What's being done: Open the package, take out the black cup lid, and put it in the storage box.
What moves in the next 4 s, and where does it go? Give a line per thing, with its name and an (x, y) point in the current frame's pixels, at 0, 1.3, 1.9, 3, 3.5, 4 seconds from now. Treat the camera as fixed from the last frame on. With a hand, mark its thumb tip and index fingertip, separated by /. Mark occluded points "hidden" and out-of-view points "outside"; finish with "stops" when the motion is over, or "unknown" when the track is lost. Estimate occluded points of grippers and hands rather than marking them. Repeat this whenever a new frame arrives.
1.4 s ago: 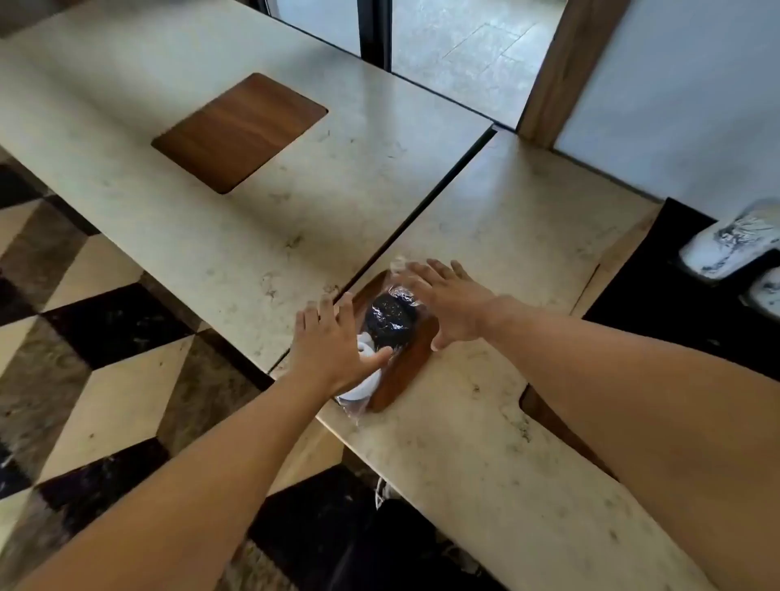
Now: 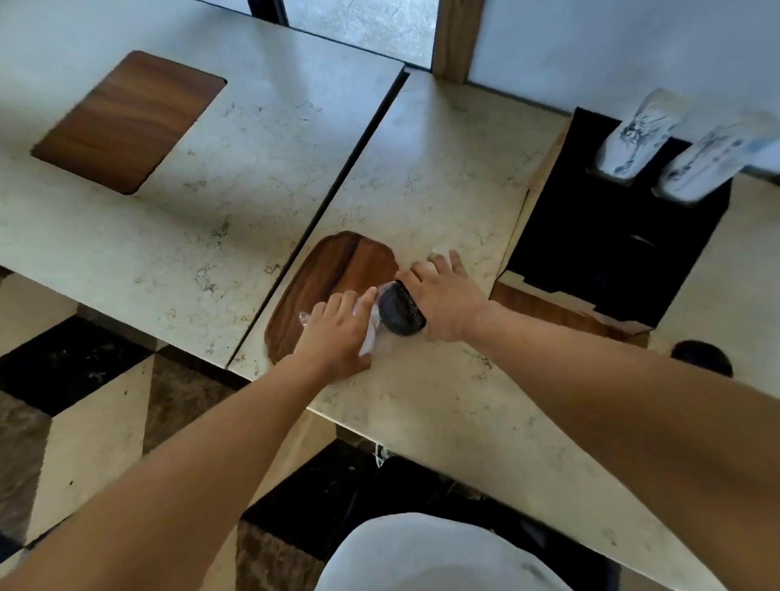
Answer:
clear plastic bag: (380, 314) (448, 371) (454, 377) stops
black cup lid: (401, 310) (467, 381) hidden hidden hidden hidden
white cup lid: (363, 331) hidden (385, 362) stops
left hand: (371, 358)/(368, 288) (456, 402)/(460, 330) (517, 412)/(503, 348) (512, 411)/(497, 351) stops
right hand: (421, 326)/(401, 271) (476, 398)/(491, 339) (521, 387)/(531, 383) (516, 375)/(522, 393) (517, 386)/(526, 399) (543, 396)/(546, 409)

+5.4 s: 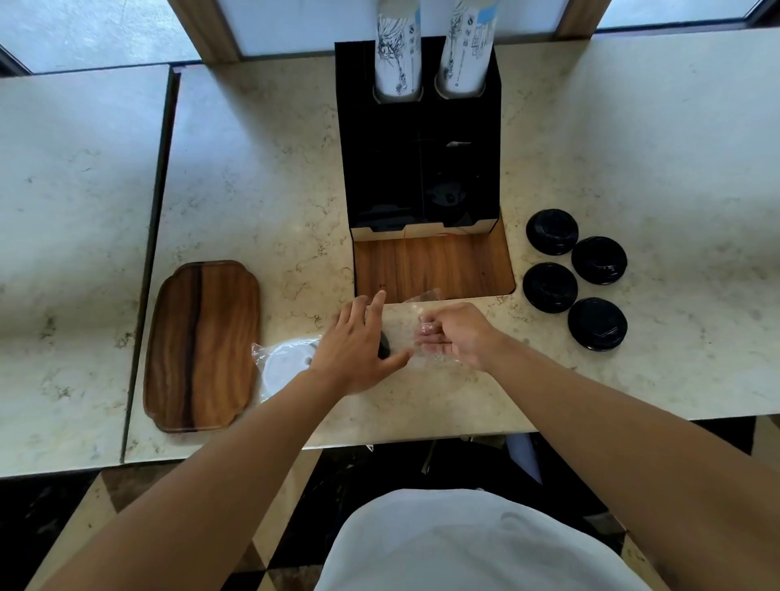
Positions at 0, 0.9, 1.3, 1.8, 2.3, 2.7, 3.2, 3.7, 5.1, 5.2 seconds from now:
clear plastic bag: (353, 350) (352, 352) (351, 352) (351, 352) (352, 351) (357, 345) (353, 332) (351, 315) (367, 297) (367, 297)
black cup lid: (375, 346) (364, 351) (360, 352) (362, 351) (372, 347) (394, 332) (418, 304) (435, 250) (450, 175) (450, 176)
left hand: (410, 349)/(379, 292) (375, 385)/(347, 319) (375, 384)/(346, 321) (377, 383)/(346, 319) (375, 382)/(345, 315) (373, 369)/(344, 315) (365, 351)/(333, 308) (362, 331)/(327, 291) (376, 324)/(346, 285) (376, 325)/(346, 285)
right hand: (434, 321)/(419, 323) (393, 343)/(392, 341) (382, 348)/(388, 350) (380, 350)/(385, 354) (391, 345)/(392, 343) (409, 327)/(413, 328) (430, 302)/(433, 305) (447, 257)/(450, 262) (453, 185)/(462, 189) (455, 186)/(463, 188)

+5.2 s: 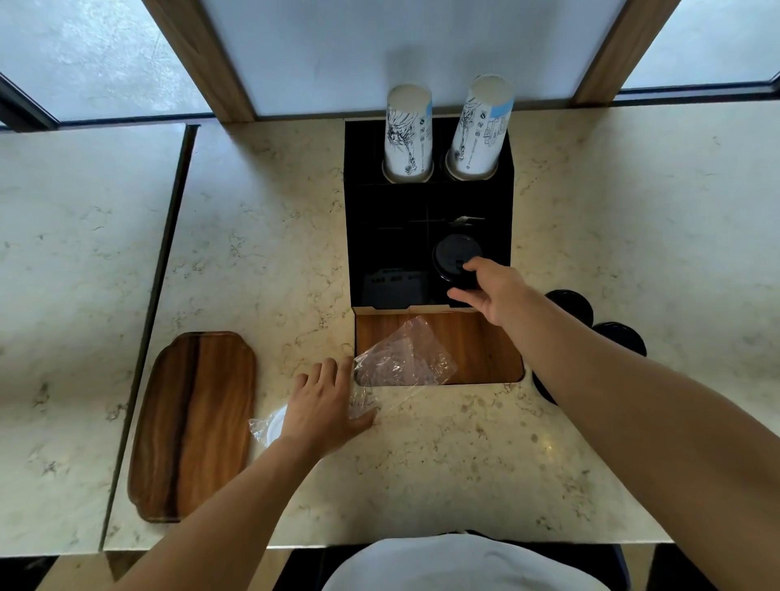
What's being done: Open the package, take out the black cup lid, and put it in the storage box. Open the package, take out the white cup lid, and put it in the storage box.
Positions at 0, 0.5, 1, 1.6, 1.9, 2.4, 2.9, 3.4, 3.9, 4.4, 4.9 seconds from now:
clear plastic bag: (367, 378) (366, 378) (366, 378) (361, 395) (351, 397) (353, 412) (359, 422) stops
white cup lid: (277, 425) (277, 425) (277, 425) (277, 425) (325, 414) (324, 423) (328, 429) (339, 424) (345, 419) (346, 416) (349, 413)
left hand: (374, 411)/(345, 363) (375, 410)/(346, 362) (376, 410)/(346, 361) (380, 422)/(342, 362) (356, 446)/(305, 378) (339, 480)/(292, 402) (333, 489)/(291, 407) (341, 490)/(307, 412) (343, 480)/(310, 406) (342, 475)/(311, 402) (343, 477)/(309, 400)
right hand: (462, 267)/(471, 267) (459, 268)/(468, 267) (465, 266)/(473, 265) (433, 359)/(424, 361) (420, 362)/(402, 364) (389, 391)/(370, 384) (387, 417)/(365, 413) (362, 430)/(348, 418) (364, 428)/(351, 428) (320, 442)/(353, 438) (345, 438)/(351, 441)

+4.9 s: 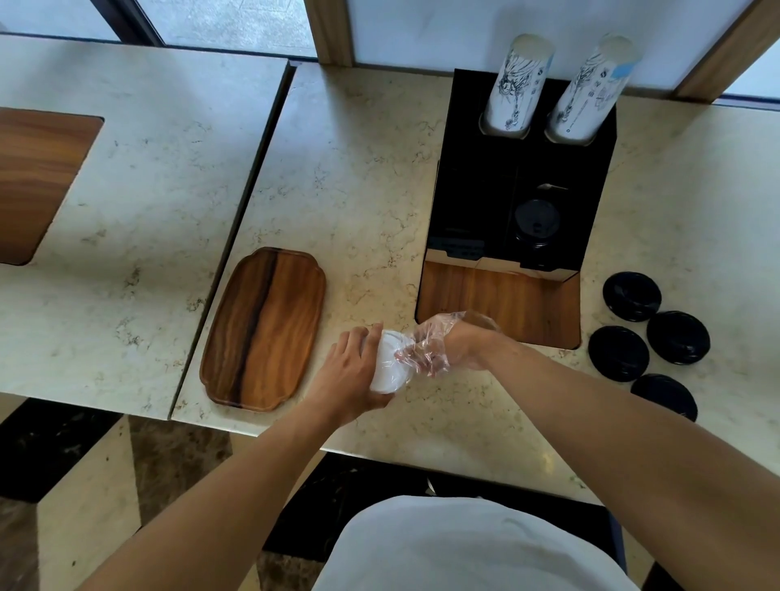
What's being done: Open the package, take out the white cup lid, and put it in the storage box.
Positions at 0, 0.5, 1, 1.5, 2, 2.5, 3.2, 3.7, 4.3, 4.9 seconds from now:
clear plastic bag: (418, 350) (424, 353) (426, 354) (429, 357) (430, 363) (431, 370) (439, 371) (441, 370) (437, 373) (424, 376)
white cup lid: (389, 361) (394, 366) (400, 362) (407, 365) (414, 367) (412, 370) (417, 374) (422, 371) (438, 372) (432, 375)
left hand: (393, 400)/(374, 325) (395, 405)/(368, 325) (388, 405)/(356, 337) (383, 399)/(352, 335) (378, 403)/(354, 332) (391, 406)/(365, 330) (401, 403)/(369, 341) (403, 401)/(369, 341) (403, 403)/(372, 342) (426, 407)/(395, 343)
right hand: (406, 361)/(411, 366) (432, 344)/(424, 351) (420, 360)/(425, 358) (456, 366)/(455, 355) (444, 380)/(432, 366) (439, 388)/(428, 375) (442, 376)/(445, 373) (458, 367)/(456, 362) (460, 382)/(465, 369) (454, 380)/(463, 378)

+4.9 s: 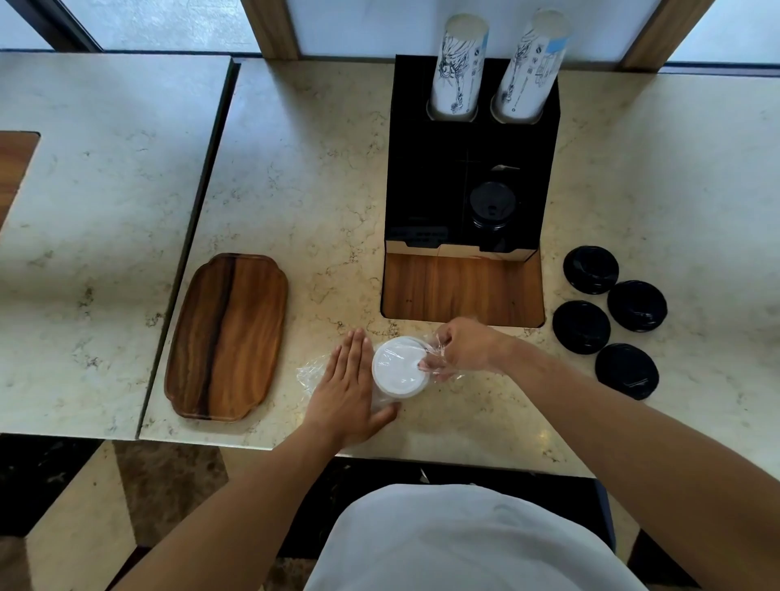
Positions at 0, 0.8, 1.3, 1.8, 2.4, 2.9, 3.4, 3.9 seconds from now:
clear plastic bag: (388, 369) (391, 368) (365, 359) (357, 352) (329, 330) (311, 343) (299, 330) (299, 330)
white cup lid: (401, 367) (455, 346) (449, 317) (433, 293) (410, 282) (391, 296) (406, 264) (421, 213)
left hand: (397, 399)/(361, 339) (398, 400)/(364, 340) (369, 378)/(328, 339) (366, 383)/(347, 363) (332, 379)/(315, 363) (327, 354)/(304, 350) (388, 270)/(372, 273) (400, 213)/(391, 213)
right hand: (421, 369)/(431, 366) (471, 341)/(470, 331) (467, 314)/(470, 315) (451, 293)/(452, 296) (425, 283)/(428, 288) (405, 298)/(408, 302) (414, 275)/(425, 274) (426, 225)/(453, 215)

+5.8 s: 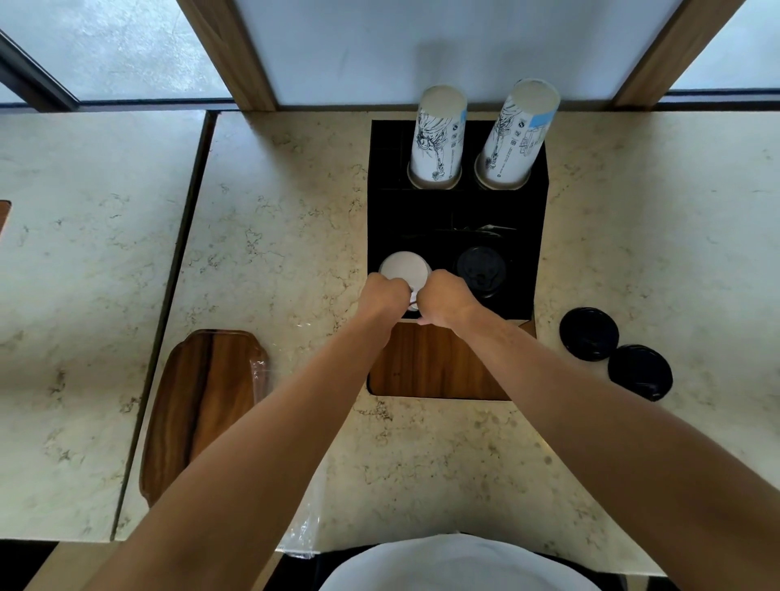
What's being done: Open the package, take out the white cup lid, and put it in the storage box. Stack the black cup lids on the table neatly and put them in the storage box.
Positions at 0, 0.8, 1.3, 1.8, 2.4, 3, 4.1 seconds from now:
black cup lid: (635, 447) (635, 447) (635, 455) (638, 457) (548, 426) (508, 410) (533, 424)
black cup lid: (582, 397) (582, 397) (582, 397) (582, 397) (582, 397) (575, 394) (537, 419)
left hand: (397, 291)/(384, 280) (473, 374)/(472, 362) (558, 425)/(563, 426) (575, 439)/(575, 446) (529, 413)/(537, 414) (493, 393)/(497, 394) (532, 415)/(527, 405)
right hand: (429, 296)/(428, 295) (526, 390)/(519, 384) (612, 474)/(642, 442) (617, 468)/(669, 435) (541, 439)/(574, 395) (563, 415)/(589, 376) (537, 441)/(550, 397)

